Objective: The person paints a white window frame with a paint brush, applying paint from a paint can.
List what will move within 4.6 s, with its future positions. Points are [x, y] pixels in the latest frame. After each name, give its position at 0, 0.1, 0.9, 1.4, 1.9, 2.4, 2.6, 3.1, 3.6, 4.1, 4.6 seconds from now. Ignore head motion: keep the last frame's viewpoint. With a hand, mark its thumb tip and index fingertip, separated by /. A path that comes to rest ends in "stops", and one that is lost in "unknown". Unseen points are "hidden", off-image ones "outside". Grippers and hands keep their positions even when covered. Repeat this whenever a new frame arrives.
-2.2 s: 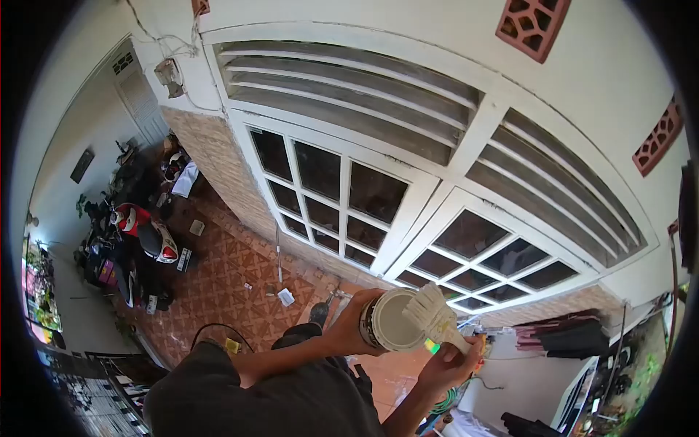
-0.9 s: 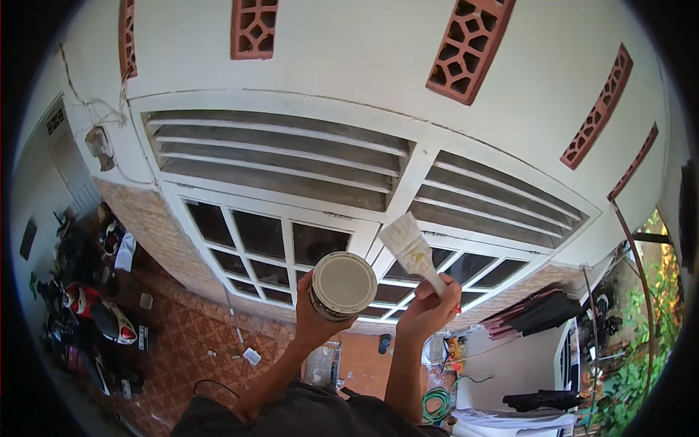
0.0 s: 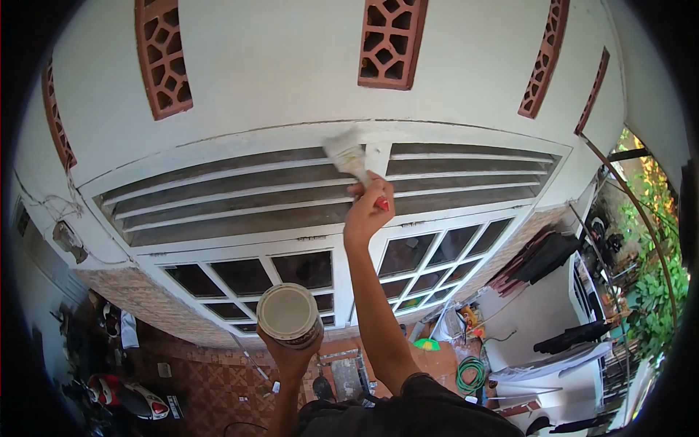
open paint can: [289, 316] [286, 314] [273, 316] [271, 316] [272, 315] [260, 328] [251, 324] [254, 329] [305, 316] [317, 324] [317, 325]
paint brush with red-tipped handle: [355, 166] [349, 165] [334, 163] [417, 156] [310, 167] [368, 154] [286, 170] [419, 154] [413, 162] [514, 170] [451, 178]
left hand: [322, 338]/[265, 314] [318, 336]/[263, 313] [304, 338]/[250, 316] [300, 340]/[247, 316] [303, 336]/[251, 317] [292, 346]/[242, 331] [283, 341]/[235, 326] [285, 345]/[235, 332] [339, 337]/[289, 318] [351, 344]/[306, 325] [350, 345]/[305, 328]
right hand: [380, 181]/[367, 174] [375, 181]/[363, 175] [359, 176]/[349, 171] [436, 174]/[427, 165] [336, 177]/[327, 173] [382, 171]/[375, 164] [316, 177]/[305, 173] [446, 170]/[435, 164] [433, 176]/[421, 172] [524, 185]/[516, 178] [463, 192]/[455, 186]

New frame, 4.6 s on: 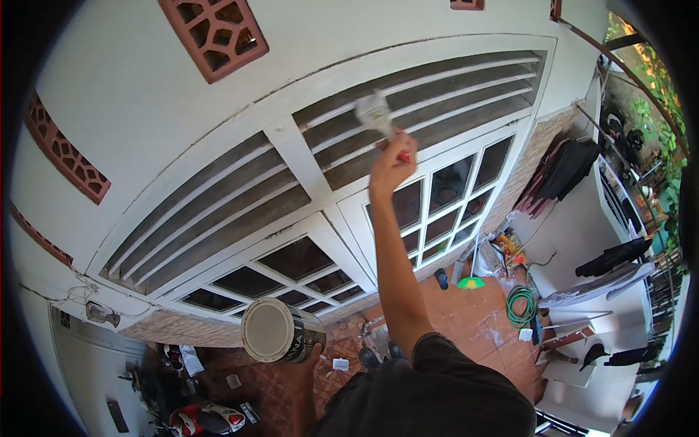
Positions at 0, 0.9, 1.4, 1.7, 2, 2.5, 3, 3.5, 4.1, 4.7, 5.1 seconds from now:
open paint can: [281, 331] [283, 332] [281, 335] [280, 335] [279, 336] [279, 334] [276, 336] [277, 334] [275, 331] [286, 322] [291, 321]
paint brush with red-tipped handle: [381, 122] [359, 150] [330, 150] [330, 148] [330, 149] [329, 145] [332, 144] [349, 161] [377, 131] [371, 135] [395, 122]
right hand: [403, 135]/[392, 130] [391, 162]/[378, 157] [348, 167]/[340, 161] [354, 162]/[345, 157] [345, 164]/[341, 158] [351, 160]/[341, 156] [354, 162]/[344, 156] [368, 179]/[360, 173] [397, 148]/[388, 141] [394, 146]/[381, 143] [414, 135]/[401, 130]

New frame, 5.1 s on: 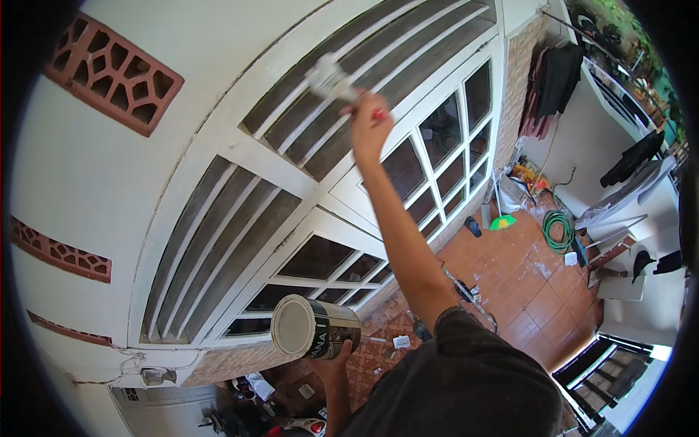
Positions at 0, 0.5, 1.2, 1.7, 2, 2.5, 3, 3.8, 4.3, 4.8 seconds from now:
open paint can: [315, 328] [319, 326] [321, 305] [328, 286] [324, 289] [316, 294] [305, 298] [303, 300] [306, 310] [303, 318]
paint brush with red-tipped handle: [343, 88] [376, 69] [368, 132] [369, 118] [327, 124] [380, 97] [327, 123] [379, 101] [356, 137] [319, 152]
left hand: [349, 341]/[304, 328] [355, 340]/[311, 325] [355, 320]/[312, 302] [358, 300]/[314, 288] [353, 305]/[313, 291] [345, 309]/[308, 295] [336, 312]/[298, 297] [336, 313]/[294, 301] [341, 321]/[303, 310] [338, 328]/[298, 318]
right hand: [368, 94]/[354, 94] [397, 75]/[386, 73] [391, 145]/[377, 137] [375, 125]/[369, 119] [332, 131]/[325, 125] [387, 108]/[376, 99] [352, 125]/[338, 124] [408, 116]/[393, 111] [383, 147]/[372, 143] [345, 152]/[332, 153]

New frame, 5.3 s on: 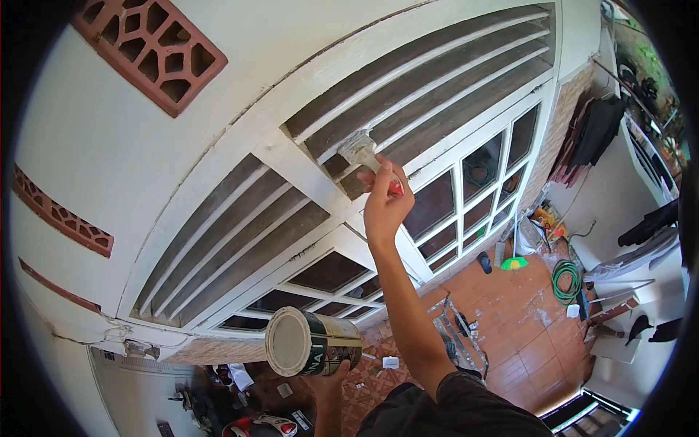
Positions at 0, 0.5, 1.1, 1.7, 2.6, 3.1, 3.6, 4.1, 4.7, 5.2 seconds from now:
paint brush with red-tipped handle: [368, 160] [387, 161] [384, 149] [396, 144] [384, 139] [430, 146] [397, 143] [417, 155] [368, 170] [390, 152]
left hand: [347, 360]/[306, 342] [347, 362]/[305, 342] [342, 366]/[304, 345] [336, 358]/[301, 339] [335, 354]/[297, 338] [339, 355]/[300, 337] [336, 360]/[300, 342] [331, 361]/[296, 344] [337, 358]/[297, 338] [343, 364]/[302, 342]
right hand: [387, 164]/[377, 158] [409, 166]/[398, 159] [404, 154]/[393, 150] [417, 153]/[405, 148] [400, 145]/[394, 141] [461, 164]/[446, 158] [420, 161]/[412, 155] [440, 178]/[431, 168] [393, 177]/[382, 175] [411, 166]/[402, 162]

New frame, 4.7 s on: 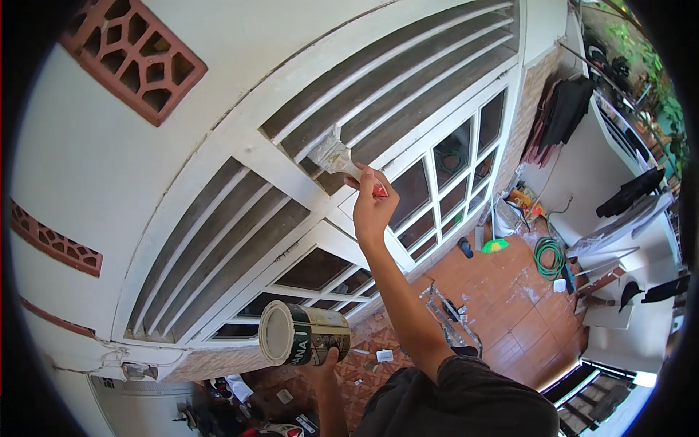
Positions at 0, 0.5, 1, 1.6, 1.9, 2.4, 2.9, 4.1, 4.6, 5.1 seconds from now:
open paint can: [304, 334] [308, 338] [301, 348] [303, 349] [304, 349] [312, 341] [317, 339] [328, 330] [324, 324] [323, 334]
paint brush with red-tipped handle: [344, 163] [363, 144] [404, 126] [352, 158] [426, 116] [382, 127] [402, 110] [433, 94] [377, 131] [425, 97]
left hand: [334, 347]/[293, 334] [341, 352]/[299, 337] [335, 361]/[292, 348] [335, 363]/[292, 346] [338, 362]/[297, 345] [345, 355]/[303, 337] [351, 351]/[307, 334] [363, 345]/[315, 328] [357, 339]/[309, 322] [358, 350]/[314, 333]
right hand: [369, 167]/[357, 166] [384, 156]/[376, 153] [426, 142]/[417, 134] [380, 167]/[368, 164] [447, 129]/[438, 123] [410, 137]/[396, 135] [429, 125]/[416, 120] [457, 110]/[445, 106] [409, 140]/[395, 141] [450, 113]/[436, 108]

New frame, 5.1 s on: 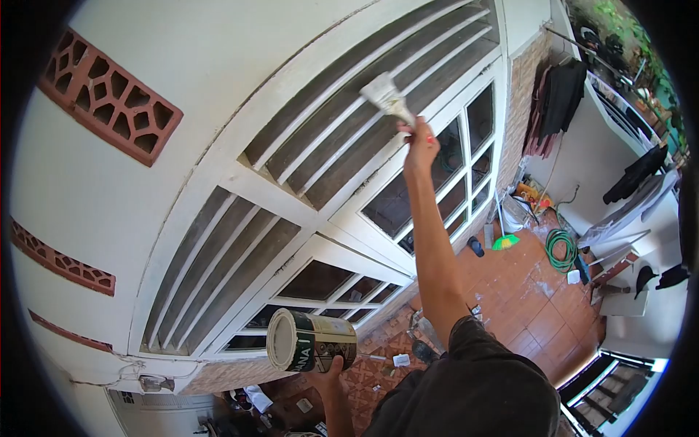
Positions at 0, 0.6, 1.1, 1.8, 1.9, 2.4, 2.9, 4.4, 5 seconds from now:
open paint can: [310, 341] [322, 343] [331, 344] [318, 373] [317, 376] [316, 386] [318, 376] [359, 347] [379, 376]
paint brush with red-tipped handle: [396, 106] [383, 236] [451, 289] [393, 275] [391, 275] [413, 269] [421, 255] [473, 280] [370, 420]
left hand: [341, 356]/[303, 340] [358, 357]/[311, 342] [370, 362]/[335, 348] [352, 381]/[318, 372] [353, 384]/[320, 375] [347, 388]/[321, 387] [352, 383]/[321, 377] [387, 366]/[359, 348] [414, 386]/[345, 370]
right hand: [423, 118]/[410, 115] [419, 240]/[401, 243] [477, 288]/[464, 299] [421, 259]/[412, 272] [418, 260]/[411, 278] [437, 265]/[429, 277] [450, 259]/[440, 274] [515, 284]/[498, 278] [378, 432]/[389, 412]

